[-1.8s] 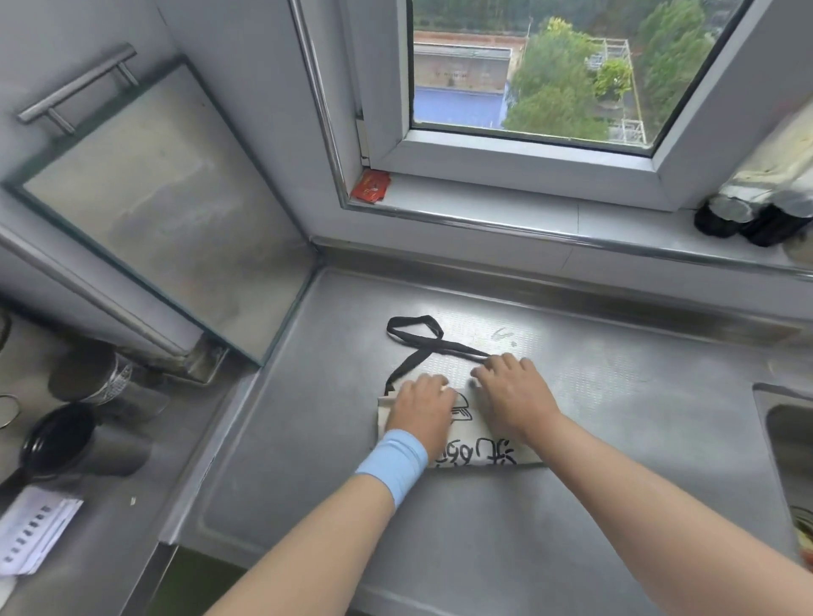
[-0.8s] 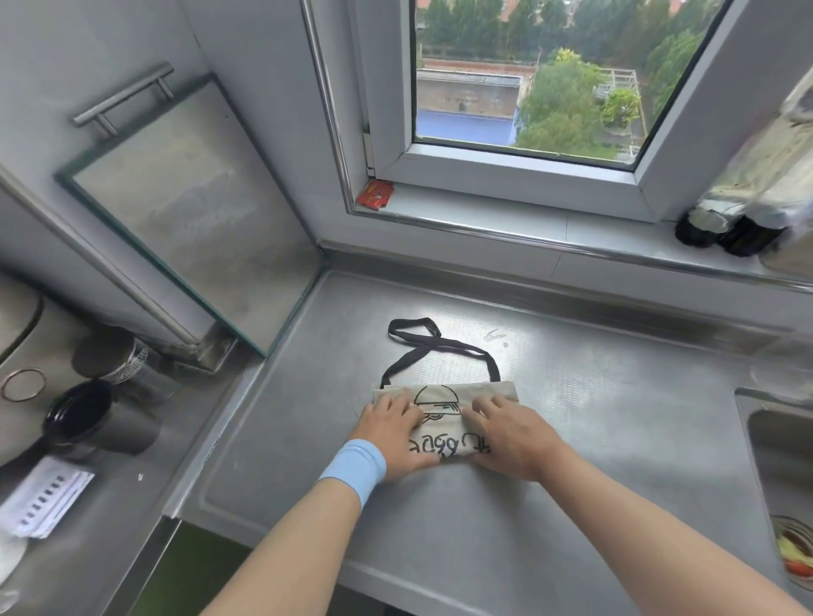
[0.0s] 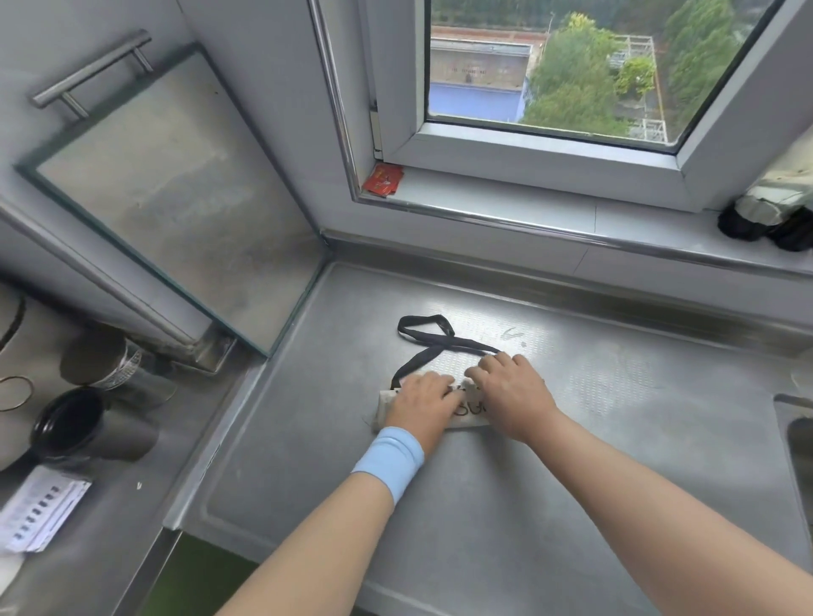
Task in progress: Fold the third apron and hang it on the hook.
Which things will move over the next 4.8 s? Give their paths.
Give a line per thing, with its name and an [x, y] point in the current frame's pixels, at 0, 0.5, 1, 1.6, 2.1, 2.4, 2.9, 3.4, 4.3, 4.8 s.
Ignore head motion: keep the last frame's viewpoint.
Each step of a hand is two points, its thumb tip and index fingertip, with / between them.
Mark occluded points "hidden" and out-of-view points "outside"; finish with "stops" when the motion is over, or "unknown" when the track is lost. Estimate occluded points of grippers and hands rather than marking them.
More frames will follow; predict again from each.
cream printed apron with black strap: [460, 406] [462, 411] [458, 407] [456, 397] [457, 397] [458, 399] [457, 387] [462, 395] [390, 546] outside
left hand: [434, 414]/[451, 409] [434, 435]/[441, 391] [437, 430]/[430, 403] [426, 393]/[437, 389] [440, 419]/[453, 379] [446, 418]/[457, 383] [428, 390]/[435, 394] [463, 430]/[478, 421] outside/[426, 517] outside/[261, 554]
right hand: [490, 402]/[481, 385] [489, 409]/[474, 373] [483, 418]/[491, 409] [481, 383]/[471, 371] [469, 407]/[461, 364] [475, 412]/[475, 391] [481, 394]/[483, 384] [545, 356]/[504, 313] [451, 451]/[418, 429] [200, 588]/outside

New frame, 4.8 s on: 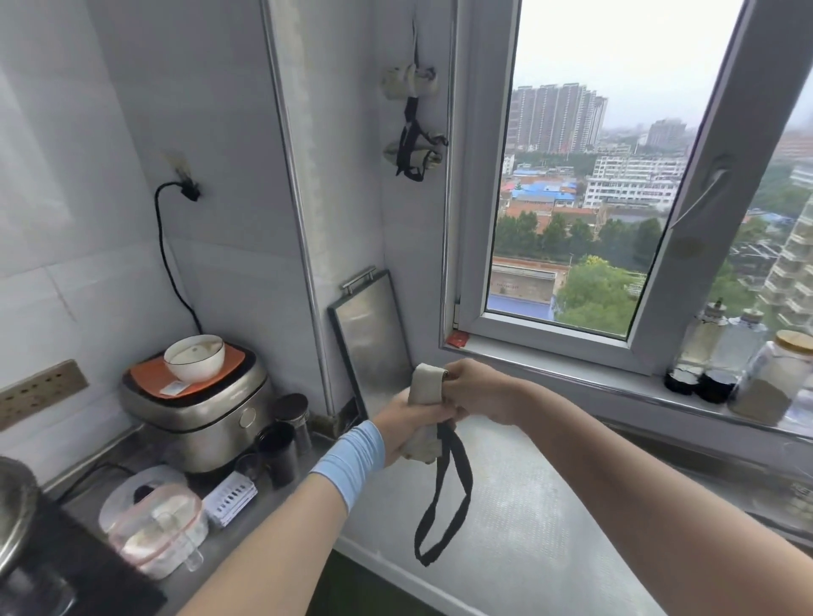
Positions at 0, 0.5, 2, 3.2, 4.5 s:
cream printed apron with black strap: [427, 409] [411, 381] [400, 412] [439, 454] [450, 518]
left hand: [461, 414]/[453, 404] [431, 400]/[430, 369] [407, 433]/[401, 428] [429, 460]/[435, 454] [453, 506]/[454, 512]
right hand: [445, 397]/[431, 406] [404, 350]/[408, 356] [417, 316]/[428, 326] [445, 442]/[445, 453] [461, 509]/[454, 507]

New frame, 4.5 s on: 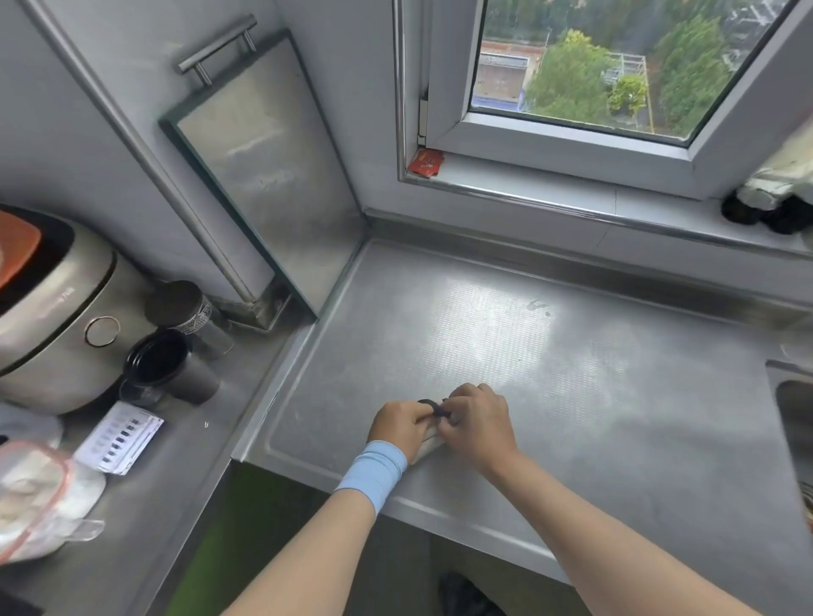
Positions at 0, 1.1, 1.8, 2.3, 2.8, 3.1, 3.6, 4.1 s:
cream printed apron with black strap: [432, 432] [427, 445] [436, 397] [399, 353] [344, 241] [306, 7] outside hidden
left hand: [436, 418]/[436, 422] [435, 425]/[418, 416] [428, 363]/[427, 353] [410, 345]/[406, 295] [307, 196]/[333, 180] outside outside unknown
right hand: [446, 420]/[436, 416] [446, 412]/[448, 417] [436, 344]/[433, 353] [395, 271]/[386, 281] [312, 87]/[294, 97] outside unknown

